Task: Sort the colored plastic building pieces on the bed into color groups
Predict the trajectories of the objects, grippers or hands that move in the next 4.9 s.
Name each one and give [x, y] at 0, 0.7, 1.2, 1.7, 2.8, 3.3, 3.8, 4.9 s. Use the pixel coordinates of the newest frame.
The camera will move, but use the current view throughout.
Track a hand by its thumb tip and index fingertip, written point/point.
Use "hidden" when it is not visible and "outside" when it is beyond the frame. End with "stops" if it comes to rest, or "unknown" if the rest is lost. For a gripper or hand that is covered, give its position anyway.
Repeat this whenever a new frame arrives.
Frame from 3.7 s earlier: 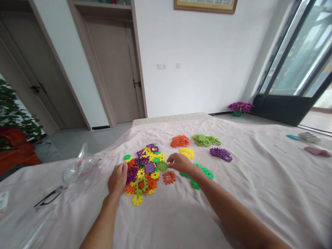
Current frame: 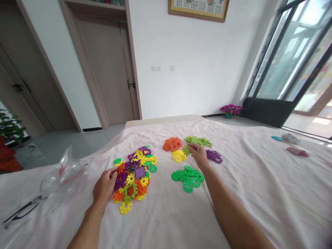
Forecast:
olive green square piece: [187, 150] [197, 149] [195, 141] hidden hidden hidden hidden hidden
solid purple square piece: [140, 173] [140, 173] [140, 173] [140, 173] [140, 173] [140, 173] [140, 173] [180, 152]
left hand: [116, 171]/[117, 169] [116, 172]/[117, 169] [116, 171]/[117, 169] [116, 171]/[117, 169] [116, 172]/[117, 169] [125, 172]/[125, 163] [136, 173]/[135, 163] [124, 168]/[123, 165]
right hand: [190, 148]/[188, 145] [200, 151]/[201, 146] [200, 148]/[203, 141] [205, 154]/[201, 148] [202, 149]/[201, 143] [203, 154]/[201, 147] [177, 156]/[173, 154] [184, 150]/[181, 147]

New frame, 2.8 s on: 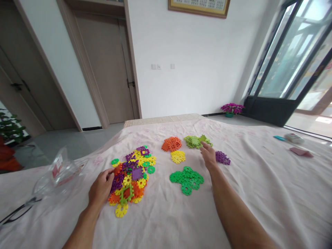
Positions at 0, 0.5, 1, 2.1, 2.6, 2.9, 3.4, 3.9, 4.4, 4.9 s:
solid purple square piece: [137, 174] [137, 174] [137, 174] [178, 153] [212, 156] hidden hidden hidden hidden hidden
purple square frame piece: hidden hidden hidden [143, 151] [143, 151] [143, 151] [143, 151] [143, 151] [147, 155] [196, 148]
left hand: [112, 173]/[114, 169] [122, 173]/[122, 164] [133, 175]/[132, 163] [121, 169]/[120, 166] [122, 171]/[120, 166] [121, 171]/[120, 165] [125, 170]/[125, 165] [117, 169]/[121, 165] [115, 169]/[118, 164] [119, 172]/[121, 167]
right hand: [202, 149]/[201, 143] [202, 154]/[201, 147] [175, 156]/[171, 154] [183, 150]/[180, 147] [214, 151]/[215, 147] [210, 155]/[210, 151] [207, 151]/[204, 146] [157, 173]/[146, 169] [158, 165]/[153, 161] [198, 147]/[199, 144]

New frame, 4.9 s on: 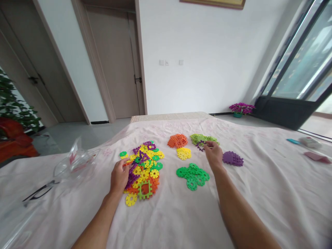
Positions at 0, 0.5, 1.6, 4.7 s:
purple square frame piece: [202, 146] [223, 156] hidden hidden
left hand: [128, 164]/[130, 159] [127, 167]/[132, 160] [157, 146]/[154, 141] [165, 157]/[163, 150]
right hand: [205, 145]/[206, 142] [227, 153]/[227, 148] [201, 156]/[195, 152] [199, 155]/[194, 153]

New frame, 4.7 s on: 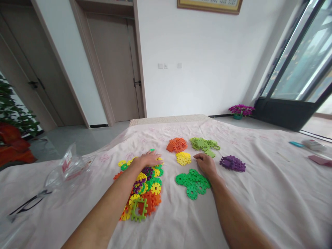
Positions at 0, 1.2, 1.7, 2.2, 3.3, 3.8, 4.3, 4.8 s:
yellow snowflake disc: [156, 188] [154, 193] [168, 166] [184, 161] hidden hidden hidden hidden
green snowflake disc: hidden [144, 197] [144, 197] [144, 197] [145, 195] [147, 195] [149, 191] [153, 191]
left hand: [164, 163]/[162, 156] [120, 176]/[123, 172] stops
right hand: [200, 160]/[194, 158] [158, 199]/[155, 186] [169, 168]/[167, 166] [187, 161]/[187, 159] [159, 182]/[160, 183] [159, 180]/[162, 180] [161, 179]/[162, 178] [164, 177]/[165, 177]

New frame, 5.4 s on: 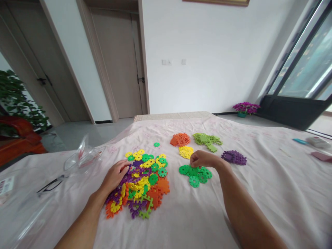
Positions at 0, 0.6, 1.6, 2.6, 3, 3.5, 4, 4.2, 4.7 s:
green snowflake disc: [162, 172] [162, 172] [169, 163] [201, 159] hidden hidden hidden hidden hidden
green snowflake disc: [162, 160] [162, 160] [162, 160] [162, 160] [162, 160] [163, 161] [166, 161] [174, 162] hidden
right hand: [195, 167]/[193, 167] [195, 165]/[193, 165] [171, 161]/[171, 162] [203, 156]/[202, 157] [185, 156]/[183, 157] [166, 166]/[162, 162] [170, 160]/[165, 158] [178, 161]/[172, 160] [166, 172]/[163, 165]

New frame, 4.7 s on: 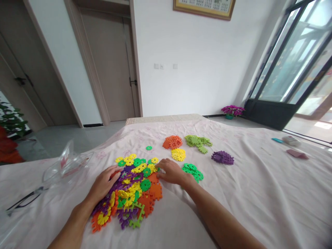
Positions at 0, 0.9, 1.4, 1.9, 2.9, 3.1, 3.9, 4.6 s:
purple ring piece: hidden [118, 166] [120, 161] [146, 166] [145, 165] [145, 165] [145, 166] [173, 147]
left hand: [120, 172]/[123, 168] [122, 167]/[119, 169] [121, 164]/[121, 164] [121, 172]/[123, 168] stops
right hand: [158, 175]/[156, 168] [155, 169]/[154, 167] [135, 200]/[129, 186] [152, 163]/[150, 166] [208, 153]/[205, 154] unknown

